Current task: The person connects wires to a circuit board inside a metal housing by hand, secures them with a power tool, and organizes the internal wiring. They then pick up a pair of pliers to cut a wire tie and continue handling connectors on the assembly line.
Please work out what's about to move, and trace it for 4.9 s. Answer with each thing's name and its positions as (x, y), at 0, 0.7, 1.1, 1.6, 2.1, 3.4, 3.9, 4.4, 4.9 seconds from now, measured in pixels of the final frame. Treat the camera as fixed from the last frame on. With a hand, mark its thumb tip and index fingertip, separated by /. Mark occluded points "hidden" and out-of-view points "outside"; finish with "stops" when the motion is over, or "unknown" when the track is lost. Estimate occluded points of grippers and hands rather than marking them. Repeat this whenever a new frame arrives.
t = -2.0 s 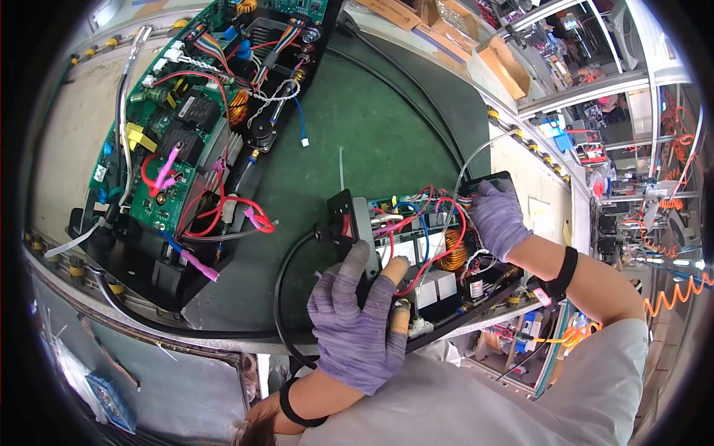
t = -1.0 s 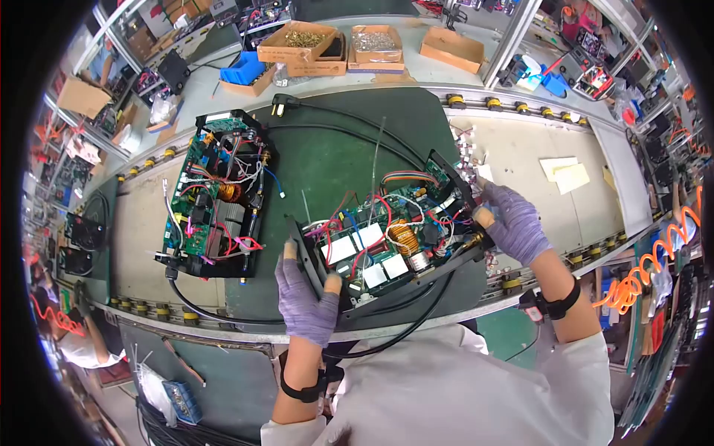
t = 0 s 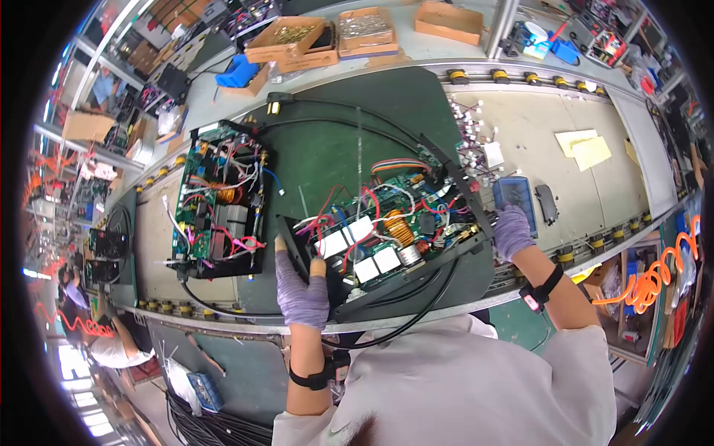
black metal housing with circuit board and white relays: (385, 232) (376, 235) (376, 235) (376, 235) (370, 240) (382, 236) (375, 227) (381, 229) (345, 176)
left hand: (318, 261)/(280, 237) (358, 306)/(341, 284) (412, 304)/(406, 278) (388, 299)/(378, 290) (322, 279)/(297, 254) (331, 286)/(308, 250) (325, 280)/(280, 244) (312, 260)/(300, 262) (278, 237)/(263, 223)
right hand: (496, 231)/(496, 222) (516, 212)/(518, 193) (430, 296)/(413, 285) (407, 300)/(398, 281) (417, 186)/(414, 181) (431, 185)/(434, 183) (460, 167)/(453, 147) (442, 178)/(442, 168) (444, 190)/(450, 132)

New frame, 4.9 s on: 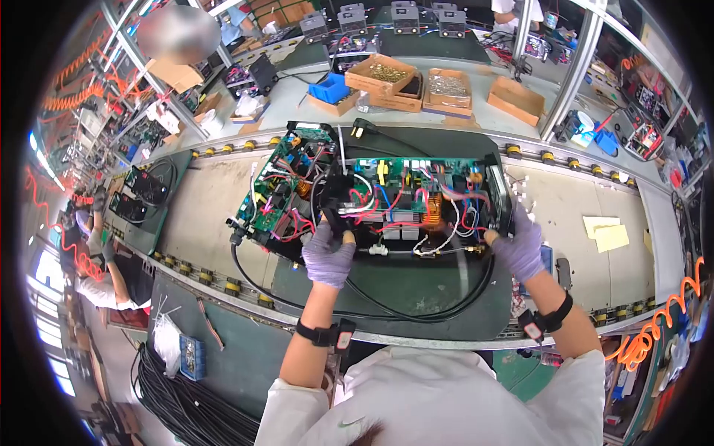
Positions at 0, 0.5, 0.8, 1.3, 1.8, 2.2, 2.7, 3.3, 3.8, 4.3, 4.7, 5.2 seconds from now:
black metal housing with circuit board and white relays: (415, 205) (412, 217) (412, 217) (412, 217) (412, 217) (409, 218) (382, 213) (287, 204) (253, 204) (271, 203) stops
black metal housing with circuit board and pink wire ends: (288, 190) (288, 190) (288, 190) (288, 190) (288, 190) (288, 187) (277, 185) (198, 178) (181, 180) (201, 180) stops
dark green conveyor pallet: (390, 229) (390, 229) (390, 229) (390, 229) (390, 229) (408, 230) (390, 230) (314, 212) (288, 206) stops
small blue plastic parts bin: (540, 268) (540, 268) (540, 268) (540, 268) (540, 268) (533, 269) (539, 272) (539, 270) (569, 252) (545, 263) (535, 284) (528, 278)
left hand: (347, 235)/(338, 220) (373, 269)/(357, 257) (395, 260)/(375, 243) (393, 280)/(392, 273) (441, 323)/(445, 321) (435, 320)/(446, 302) (407, 303)/(416, 289) (320, 282)/(318, 272) (286, 277)/(284, 268) (311, 275)/(306, 263) (415, 281)/(403, 267) (415, 282)/(415, 278)
right hand: (492, 233)/(506, 190) (486, 265)/(502, 225) (490, 296)/(500, 263) (494, 313)/(505, 283) (551, 294)/(556, 285) (530, 288)/(530, 278) (555, 271)/(555, 266) (561, 276)/(566, 277) (575, 265)/(579, 264) (556, 272)/(561, 270) (547, 292)/(552, 291) (542, 285)/(547, 280)

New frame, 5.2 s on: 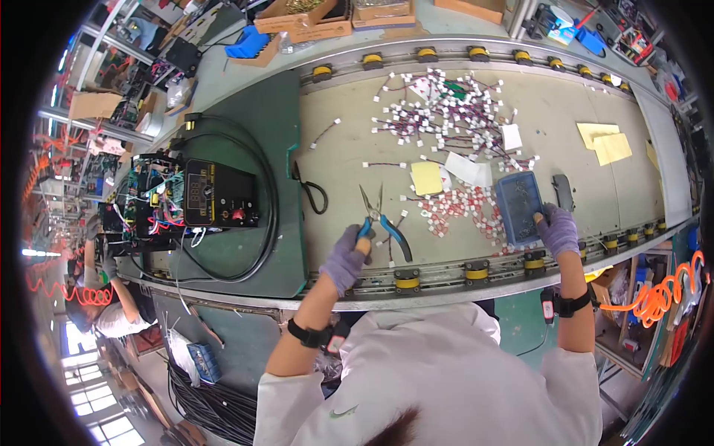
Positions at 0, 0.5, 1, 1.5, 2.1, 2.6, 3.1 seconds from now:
black metal housing with circuit board and white relays: (192, 197) (192, 197) (192, 197) (192, 197) (207, 195) (269, 181) (321, 167)
black metal housing with circuit board and pink wire ends: (117, 214) (117, 214) (117, 214) (117, 214) (128, 211) (162, 191) (173, 199)
dark green conveyor pallet: (221, 190) (221, 190) (221, 190) (226, 182) (239, 181) (304, 178) (351, 173)
blue-handled needle-nose pliers: (376, 220) (427, 245) (335, 273) (254, 259) (271, 258) (376, 264) (439, 264)
left hand: (369, 241)/(371, 234) (411, 272)/(413, 257) (334, 270)/(317, 264) (261, 259)/(259, 250) (274, 260)/(275, 258) (367, 278)/(362, 263) (419, 278)/(423, 260)
right hand: (538, 216)/(545, 209) (523, 210)/(522, 193) (523, 213)/(524, 207) (516, 209)/(509, 193) (514, 182)/(515, 182) (522, 193)/(517, 181) (528, 198)/(527, 192)

